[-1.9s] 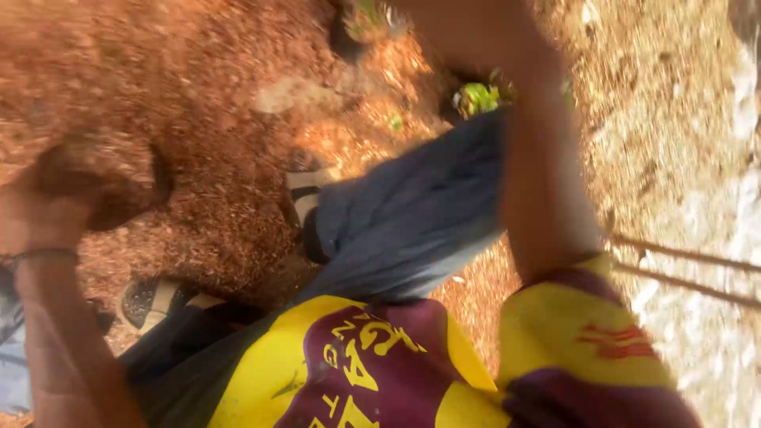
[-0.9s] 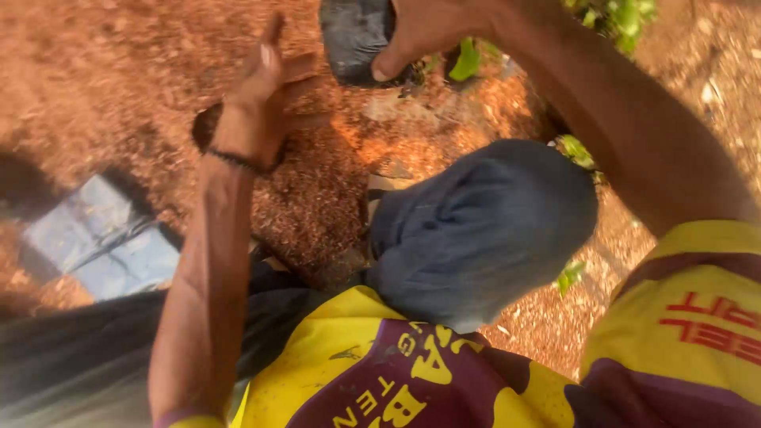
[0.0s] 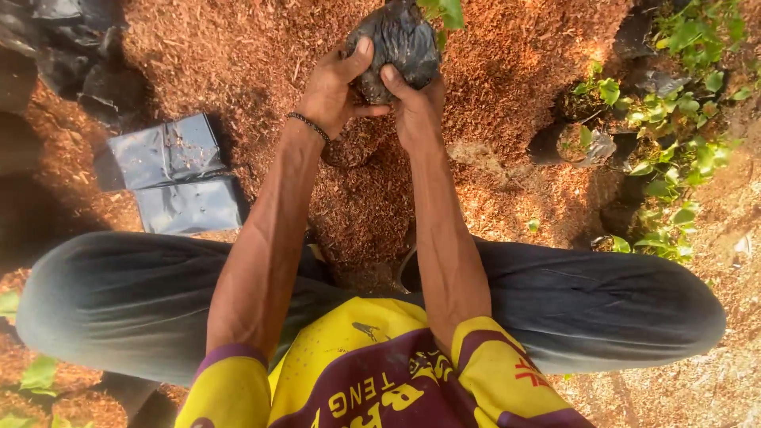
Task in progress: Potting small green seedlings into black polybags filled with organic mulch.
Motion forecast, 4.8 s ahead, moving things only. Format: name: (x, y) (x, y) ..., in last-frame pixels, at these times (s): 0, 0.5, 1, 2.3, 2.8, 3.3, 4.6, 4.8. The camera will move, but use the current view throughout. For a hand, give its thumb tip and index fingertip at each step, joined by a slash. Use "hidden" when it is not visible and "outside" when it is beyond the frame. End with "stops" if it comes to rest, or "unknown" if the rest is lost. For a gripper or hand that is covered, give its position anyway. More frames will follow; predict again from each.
green seedling with soil root ball: (428, 21) (437, 28) (439, 67) (430, 52) (455, 130) (472, 93) (417, 64) (420, 60)
small crumpled black polybag: (395, 50) (399, 53) (418, 76) hidden hidden hidden hidden hidden
left hand: (370, 48)/(368, 43) (377, 64)/(355, 34) (399, 106)/(374, 49) unknown
right hand: (388, 68)/(408, 46) (401, 65)/(411, 51) (450, 64)/(396, 55) (457, 60)/(431, 30) (486, 120)/(463, 106) (501, 99)/(479, 73) (424, 62)/(444, 45) (439, 85)/(447, 50)

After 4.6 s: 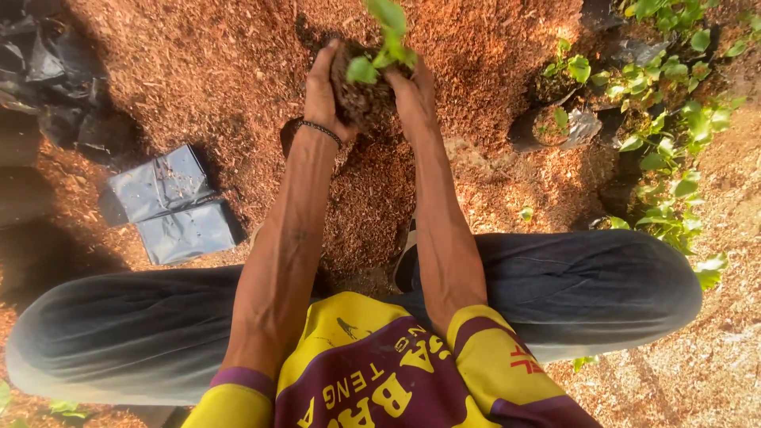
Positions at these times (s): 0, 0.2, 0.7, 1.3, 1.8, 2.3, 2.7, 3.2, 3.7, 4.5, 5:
green seedling with soil root ball: (371, 69) (373, 65) (389, 71) (395, 62) (391, 39) (402, 57) (396, 58) (399, 63) (393, 67) (378, 59) (407, 78)
left hand: (333, 44)/(360, 49) (339, 44)/(353, 45) (359, 51)/(357, 37) (364, 34)/(342, 31) outside/(363, 2) (382, 20)/(380, 24) (381, 20)/(378, 4) (387, 37)/(390, 34) (381, 45)/(360, 42) (354, 35)/(357, 28) (336, 65)/(330, 70)
right hand: (378, 66)/(396, 48) (394, 85)/(399, 52) (380, 91)/(395, 37) (399, 83)/(414, 80) (389, 33)/(399, 16) (409, 28)/(398, 15) (412, 37)/(397, 38) (399, 43)/(402, 21) (388, 45)/(393, 37) (367, 42)/(400, 20) (375, 79)/(417, 64)

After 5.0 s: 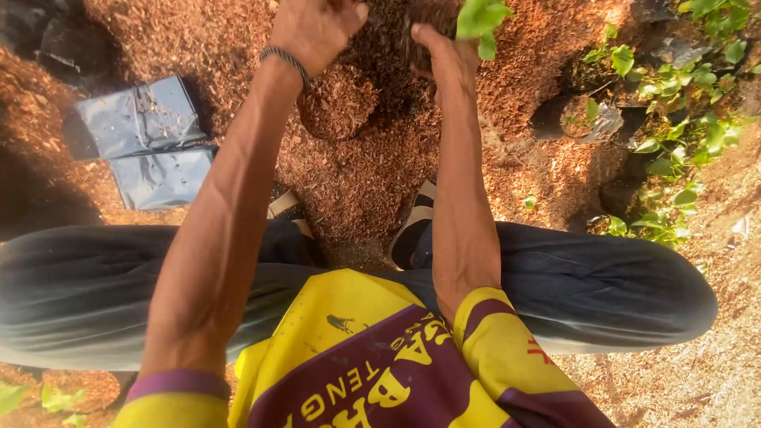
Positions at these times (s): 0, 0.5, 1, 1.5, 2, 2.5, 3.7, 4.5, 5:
green seedling with soil root ball: (449, 33) (455, 61) (451, 67) (402, 47) (316, 94) (317, 93) (344, 92) stops
open black polybag filled with mulch: (335, 102) (335, 102) (335, 102) (335, 102) (328, 89) (330, 83) (338, 88) (343, 98) (346, 101)
left hand: (379, 4)/(368, 7) (370, 124)/(347, 87) (348, 121)/(347, 93) (307, 1)/outside (302, 58)/(313, 50) (314, 60)/(318, 50) (329, 85)/(318, 68) (292, 54)/(305, 45) (323, 65)/(323, 70)
right hand: (414, 27)/(462, 18) (423, 59)/(470, 65) (420, 63)/(463, 69) (385, 67)/(390, 25) (319, 113)/(321, 61) (340, 97)/(332, 77) (352, 39)/outside (367, 16)/outside (334, 16)/(344, 6)

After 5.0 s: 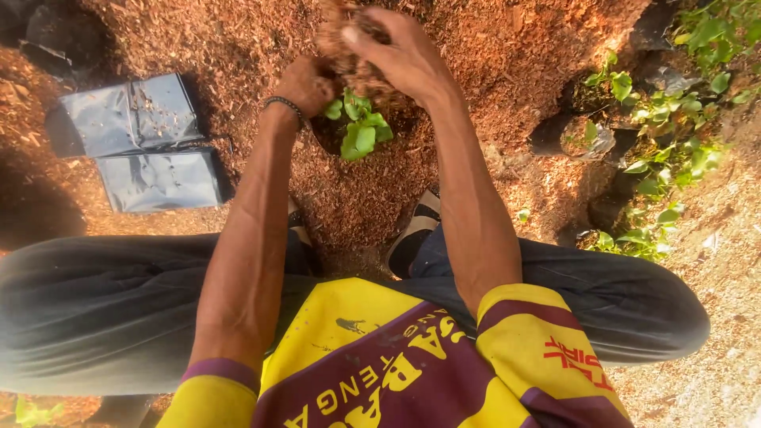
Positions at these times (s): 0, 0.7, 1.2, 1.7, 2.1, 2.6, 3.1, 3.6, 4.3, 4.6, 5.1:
green seedling with soil root ball: (360, 122) (360, 122) (339, 71) (342, 69) (348, 69) (358, 72) (358, 72) (351, 74) (345, 62) (350, 79) (336, 73)
open black polybag filled with mulch: (353, 117) (370, 108) (357, 105) (351, 97) (349, 98) (349, 96) (363, 94) (357, 95) (348, 91) (354, 98) (346, 95)
left hand: (331, 79)/(331, 83) (375, 115)/(383, 50) (327, 91)/(324, 89) (328, 92)/(342, 65) (329, 89)/(326, 54) (289, 98)/(294, 42) (344, 80)/(332, 41) (312, 76)/(310, 50) (307, 91)/(311, 95) (310, 99)/(298, 119) (302, 77)/(315, 59)
right hand: (354, 42)/(362, 29) (379, 140)/(400, 96) (376, 81)/(388, 51) (372, 143)/(407, 120) (375, 108)/(389, 83) (416, 58)/(404, 47) (356, 22)/(362, 38) (372, 64)/(358, 56) (344, 132)/(331, 112) (372, 149)/(353, 125) (390, 72)/(368, 75)

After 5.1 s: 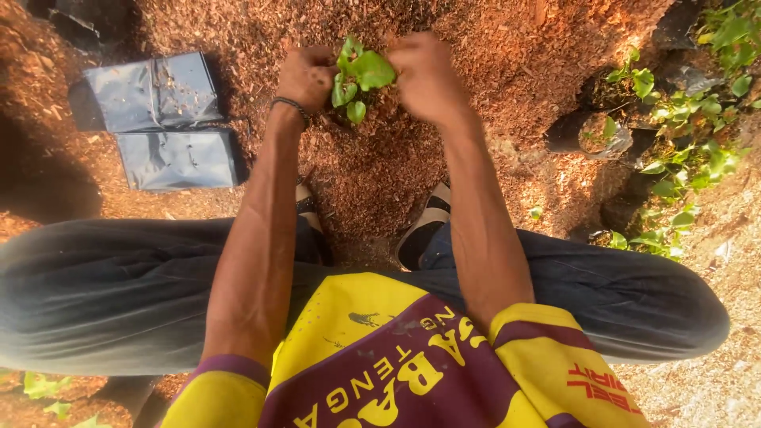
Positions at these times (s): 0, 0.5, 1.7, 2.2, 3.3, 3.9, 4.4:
green seedling with soil root ball: (360, 77) (362, 76) (361, 58) (358, 104) (358, 104) (358, 104) (332, 114)
open black polybag filled with mulch: (363, 93) (368, 95) (362, 97) (367, 101) (365, 122) (369, 133) (365, 126)
left hand: (319, 72)/(333, 54) (354, 112)/(343, 44) (331, 91)/(334, 61) (355, 98)/(362, 73) (344, 119)/(331, 84) (334, 130)/(331, 86) (338, 105)/(339, 62)
right hand: (410, 72)/(388, 74) (378, 51)/(407, 38) (386, 92)/(399, 69) (381, 144)/(409, 103) (382, 43)/(368, 66) (353, 43)/(354, 45) (354, 88)/(356, 72)

